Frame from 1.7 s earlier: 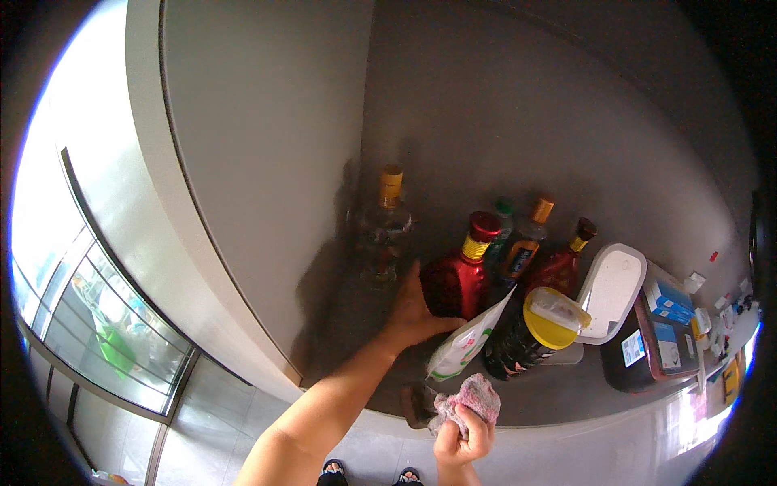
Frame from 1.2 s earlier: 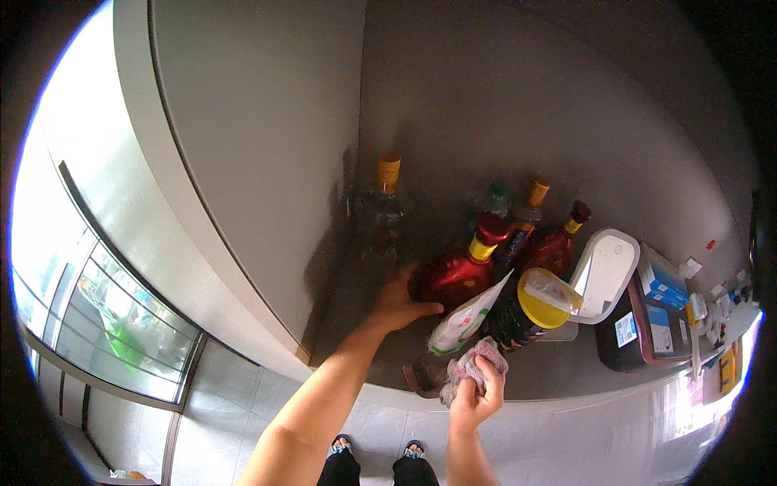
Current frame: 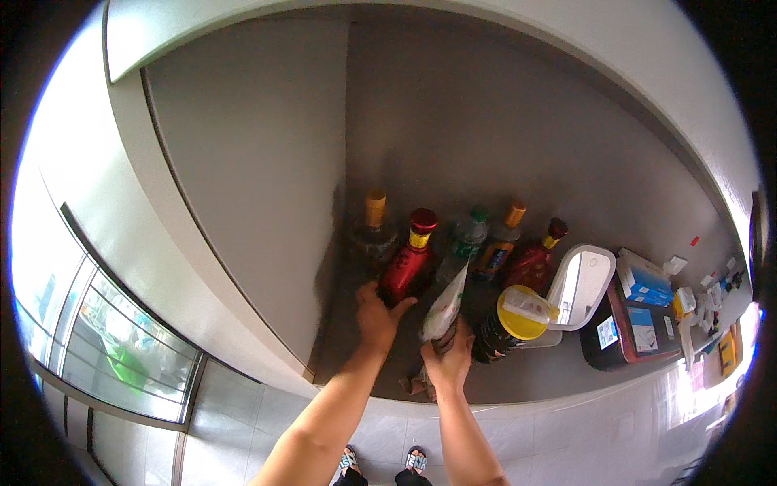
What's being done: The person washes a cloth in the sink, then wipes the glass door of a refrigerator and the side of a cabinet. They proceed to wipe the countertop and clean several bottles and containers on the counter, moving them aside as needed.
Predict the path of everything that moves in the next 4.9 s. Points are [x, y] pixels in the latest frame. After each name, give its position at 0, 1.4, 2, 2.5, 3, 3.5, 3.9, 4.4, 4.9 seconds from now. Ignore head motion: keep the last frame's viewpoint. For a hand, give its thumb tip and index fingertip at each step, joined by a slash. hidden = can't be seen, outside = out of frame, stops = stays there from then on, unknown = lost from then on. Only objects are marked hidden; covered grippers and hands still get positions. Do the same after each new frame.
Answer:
pink and grey cloth: [435, 352] [420, 377] [509, 376] [447, 370] [478, 354] [479, 345] [476, 346] [465, 283] [467, 311]
white and green spouted pouch: [446, 306] [357, 292] stops
black canister with yellow lid and packet on top: [512, 323] [512, 323] [499, 321] [397, 334] [390, 333] [385, 339] stops
clear water bottle with green cap: [466, 241] [466, 241] [466, 241] [466, 241] [466, 241] [466, 241] [471, 256] [450, 287] [440, 281]
left hand: [412, 300]/[374, 282] [407, 377]/[384, 356] [502, 354]/[472, 304] [415, 367]/[370, 323] [398, 371]/[357, 344] [471, 267]/[440, 247] [469, 266]/[443, 245] [446, 301]/[412, 285] [436, 299]/[406, 281]
right hand: [428, 346]/[462, 315] [413, 369]/[403, 350] [505, 360]/[516, 330] [435, 362]/[430, 329] [478, 342]/[487, 312] [482, 328]/[489, 308] [480, 323]/[482, 307] [443, 266]/[441, 253] [439, 304]/[432, 285]

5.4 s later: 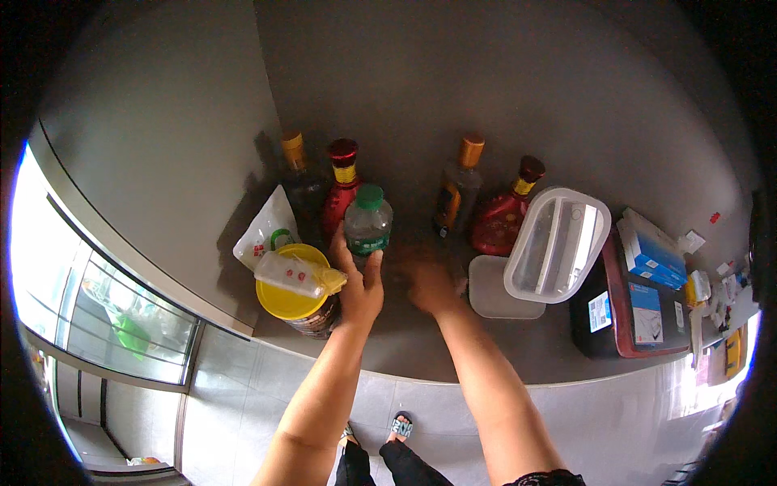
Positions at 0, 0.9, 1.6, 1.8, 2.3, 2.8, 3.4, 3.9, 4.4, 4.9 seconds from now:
pink and grey cloth: [439, 275] [397, 342] [400, 352] [451, 362] [422, 374] [442, 280] [444, 328] [443, 314] [462, 299] [464, 299]
clear water bottle with green cap: [368, 226] [334, 387] [291, 379] [298, 377] [324, 374] [389, 324] [400, 243] [406, 206] [406, 221] [406, 221]
left hand: [377, 255]/[343, 228] [339, 398]/[306, 372] [305, 402]/[268, 369] [310, 401]/[275, 370] [333, 396]/[300, 359] [392, 348]/[362, 306] [406, 267]/[375, 237] [415, 229]/[378, 206] [462, 221]/[420, 191] [464, 238]/[438, 203]
right hand: [408, 276]/[391, 259] [414, 341]/[387, 343] [408, 365]/[387, 368] [477, 369]/[458, 366] [442, 373]/[421, 362] [443, 286]/[440, 257] [455, 340]/[446, 316] [449, 316]/[445, 289] [467, 295]/[480, 274] [469, 308]/[479, 287]

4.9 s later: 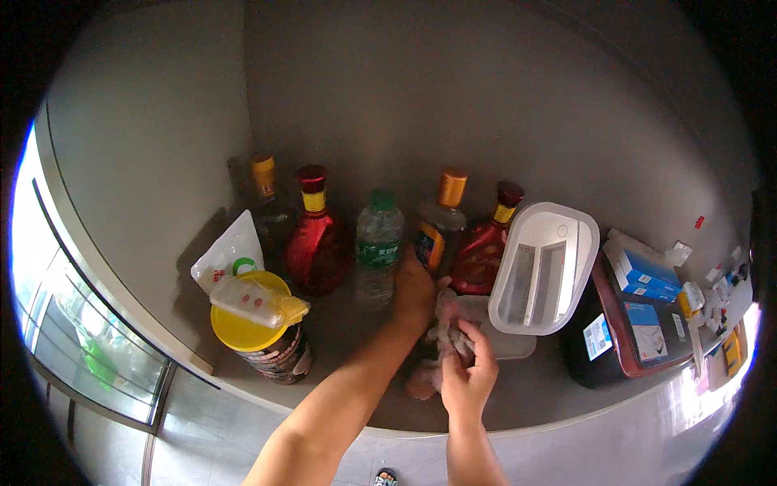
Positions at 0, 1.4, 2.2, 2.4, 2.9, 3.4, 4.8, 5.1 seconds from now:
pink and grey cloth: [444, 340] [489, 360] [442, 397] [477, 404] [466, 443] [479, 470] [432, 431] [437, 476]
clear liquor bottle with orange and blue label: [438, 232] [413, 327] [423, 335] [412, 349] [428, 402] [423, 450] [422, 405] [384, 427]
left hand: [442, 278]/[413, 243] [430, 373]/[388, 321] [432, 393]/[386, 349] [431, 400]/[379, 358] [424, 471]/[395, 396] outside/[418, 438] [415, 462]/[381, 390] [383, 485]/[398, 414]
right hand: [450, 350]/[460, 325] [497, 335]/[496, 284] [436, 424]/[427, 401] [499, 405]/[532, 344] [463, 426]/[461, 353] [480, 421]/[460, 366] [391, 442]/[403, 423] [429, 472]/[450, 442]

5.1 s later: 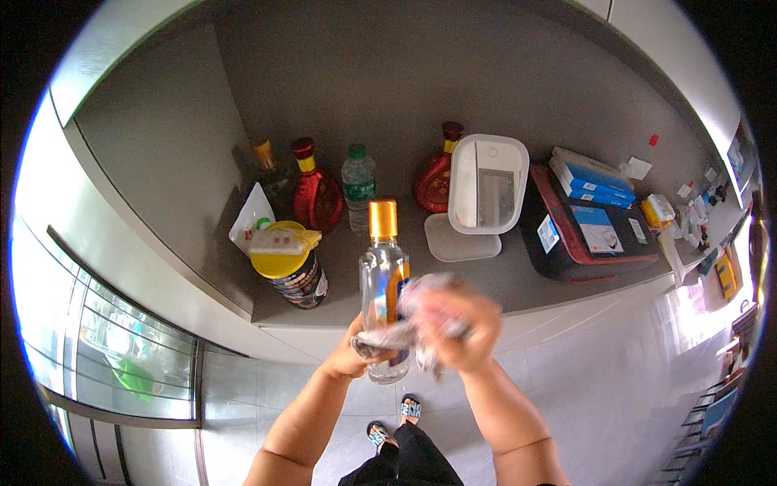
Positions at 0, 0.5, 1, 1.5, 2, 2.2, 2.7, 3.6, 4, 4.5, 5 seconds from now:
pink and grey cloth: [422, 316] [425, 344] [426, 328] [424, 291] [421, 289] [422, 291] [417, 290] [388, 285] [383, 267] [446, 290] [467, 300]
clear liquor bottle with orange and blue label: [386, 295] [370, 286] [383, 243] [398, 190] [405, 176] [402, 170] stops
left hand: [397, 354]/[398, 301] [366, 335]/[390, 297] [401, 276]/[395, 251] [408, 222]/[384, 199] [411, 211]/[379, 187] [410, 233]/[372, 217] [401, 217]/[346, 196] [349, 343]/[328, 325] [344, 359]/[333, 347] [333, 363]/[326, 353] [359, 338]/[354, 330]
right hand: [418, 315]/[425, 289] [430, 335]/[418, 316] [427, 320]/[425, 300] [426, 282]/[425, 261] [420, 277]/[420, 257] [422, 277]/[423, 259] [419, 274]/[419, 256] [381, 306]/[366, 282] [369, 280]/[359, 254] [440, 302]/[444, 279] [457, 283]/[467, 260]

